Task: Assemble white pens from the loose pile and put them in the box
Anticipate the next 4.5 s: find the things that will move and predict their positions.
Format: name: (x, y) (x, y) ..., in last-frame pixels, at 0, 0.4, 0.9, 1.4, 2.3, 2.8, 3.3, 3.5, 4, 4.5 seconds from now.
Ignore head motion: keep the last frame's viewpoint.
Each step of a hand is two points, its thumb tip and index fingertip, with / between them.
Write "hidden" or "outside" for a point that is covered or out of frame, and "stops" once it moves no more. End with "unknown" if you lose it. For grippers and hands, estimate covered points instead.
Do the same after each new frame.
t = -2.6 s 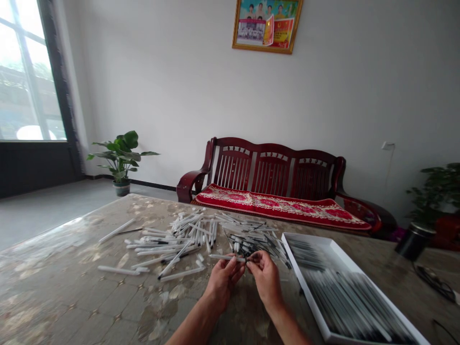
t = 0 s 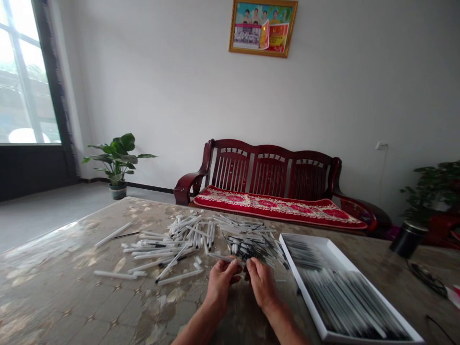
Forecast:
white pen: (226, 259) (226, 259) (226, 258) (210, 252) (224, 246) (226, 247) (237, 249) (238, 251) (245, 255) (254, 267)
left hand: (239, 259)/(235, 260) (239, 260)/(235, 261) (238, 259)/(233, 261) (218, 249)/(220, 255) (221, 258)/(226, 254) (221, 255)/(228, 257) (228, 260)/(232, 257) (228, 261)/(233, 257) (228, 264)/(236, 259) (240, 269)/(246, 269)
right hand: (247, 259)/(245, 272) (244, 261)/(244, 271) (247, 259)/(244, 273) (258, 263)/(250, 252) (237, 250)/(234, 246) (241, 249)/(237, 246) (245, 237)/(247, 237) (244, 242)/(246, 241) (251, 250)/(251, 251) (259, 270)/(253, 267)

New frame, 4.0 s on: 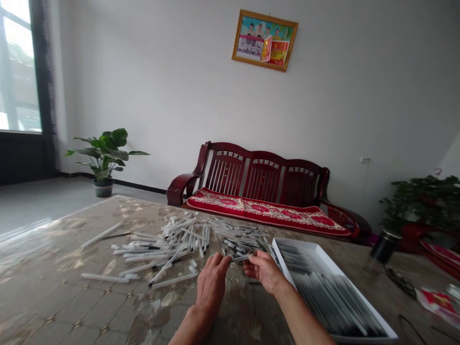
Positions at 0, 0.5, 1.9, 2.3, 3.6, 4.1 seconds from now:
white pen: (241, 259) (250, 271) (309, 283) hidden (322, 282) (309, 286)
left hand: (224, 268)/(232, 263) (236, 273)/(241, 273) (230, 273)/(235, 271) stops
right hand: (248, 254)/(247, 255) (255, 274)/(249, 271) (307, 272)/(309, 282) unknown

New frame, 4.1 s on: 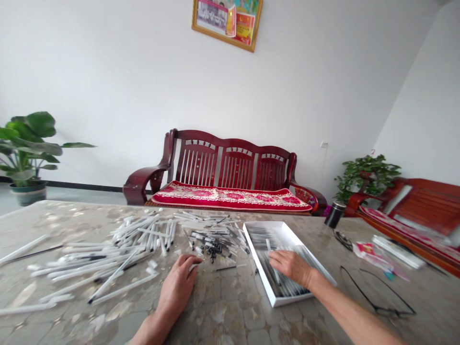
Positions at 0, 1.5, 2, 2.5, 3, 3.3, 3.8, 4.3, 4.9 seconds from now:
white pen: (124, 289) (124, 289) (141, 284) (197, 247) (175, 254) (167, 254) (162, 255) (175, 256) (176, 254)
left hand: (195, 266)/(202, 263) (138, 251)/(146, 248) (73, 270)/(81, 264) (181, 259)/(184, 260) (183, 250)/(180, 256) (177, 252)/(174, 255) (172, 252)/(168, 254) (187, 251)/(182, 256) (180, 251)/(178, 251)
right hand: (276, 258)/(273, 266) (210, 258)/(204, 254) (152, 278)/(149, 277) (209, 239)/(206, 239) (235, 257)/(230, 256) (236, 253)/(231, 252) (216, 263)/(205, 263) (212, 262)/(204, 263) (230, 250)/(226, 248)

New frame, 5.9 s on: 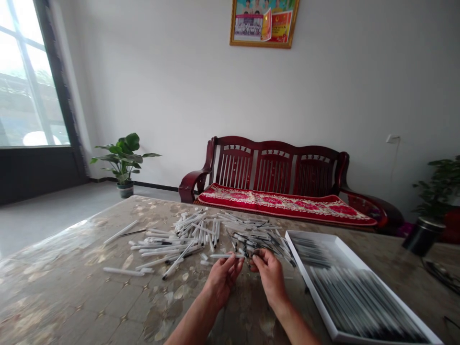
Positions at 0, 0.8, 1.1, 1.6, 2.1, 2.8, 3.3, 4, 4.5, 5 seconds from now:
white pen: (226, 256) (228, 257) (228, 256) (231, 258) (230, 257) (231, 258) (232, 257) (217, 249) (213, 246) (221, 239)
left hand: (235, 256)/(232, 255) (239, 257)/(236, 257) (242, 256)/(236, 257) (245, 259)/(239, 260) (244, 257)/(238, 258) (244, 259)/(239, 260) (246, 260)/(240, 262) (226, 246)/(222, 250) (222, 246)/(222, 246) (225, 247)/(227, 245)
right hand: (253, 254)/(252, 254) (251, 258)/(249, 259) (253, 259)/(250, 261) (254, 256)/(251, 267) (252, 258)/(252, 271) (252, 256)/(252, 273) (253, 256)/(254, 273) (265, 263)/(260, 260) (257, 257)/(248, 251) (253, 249)/(248, 247)

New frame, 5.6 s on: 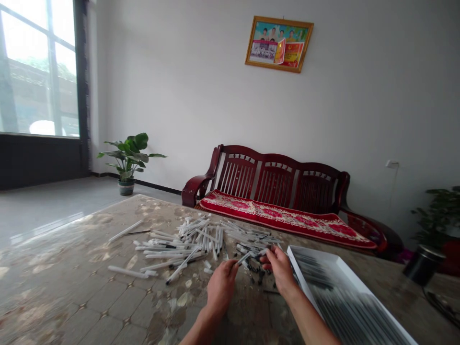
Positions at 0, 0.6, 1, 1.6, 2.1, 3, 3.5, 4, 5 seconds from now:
white pen: (242, 259) (251, 262) (253, 264) (258, 264) (262, 269) (338, 291) hidden hidden hidden
white pen: hidden hidden hidden hidden hidden hidden hidden (221, 238) (237, 265)
left hand: (237, 264)/(240, 264) (240, 269)/(244, 268) (242, 270)/(246, 269) (243, 270)/(247, 267) (248, 275)/(254, 270) (236, 270)/(241, 266) (215, 256)/(218, 252) (202, 255)/(208, 253) (244, 265)/(241, 267)
right hand: (266, 246)/(264, 249) (267, 252)/(266, 254) (261, 256)/(262, 258) (264, 257)/(263, 259) (260, 268)/(257, 270) (348, 308)/(350, 311) (306, 276)/(303, 277) (220, 244)/(222, 243) (254, 269)/(255, 287)

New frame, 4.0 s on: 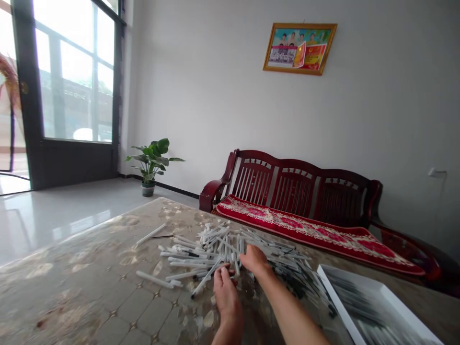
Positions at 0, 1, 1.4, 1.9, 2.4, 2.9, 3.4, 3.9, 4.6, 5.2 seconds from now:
white pen: (242, 248) (266, 283) (272, 288) (275, 290) (269, 287) (268, 285) (267, 286) (268, 288) (254, 280) (255, 276)
left hand: (225, 267)/(231, 264) (276, 285)/(270, 286) (277, 285)/(270, 283) (281, 289)/(274, 287) (275, 283)/(268, 286) (273, 283)/(267, 286) (274, 282)/(267, 286) (273, 282)/(267, 287) (261, 274)/(255, 280) (267, 283)/(262, 281)
right hand: (242, 255)/(244, 254) (286, 290)/(287, 312) (289, 290)/(288, 307) (291, 288)/(287, 306) (293, 289)/(283, 298) (288, 292)/(284, 293) (290, 286)/(282, 296) (287, 287)/(280, 301) (293, 289)/(293, 297) (312, 285)/(305, 288)

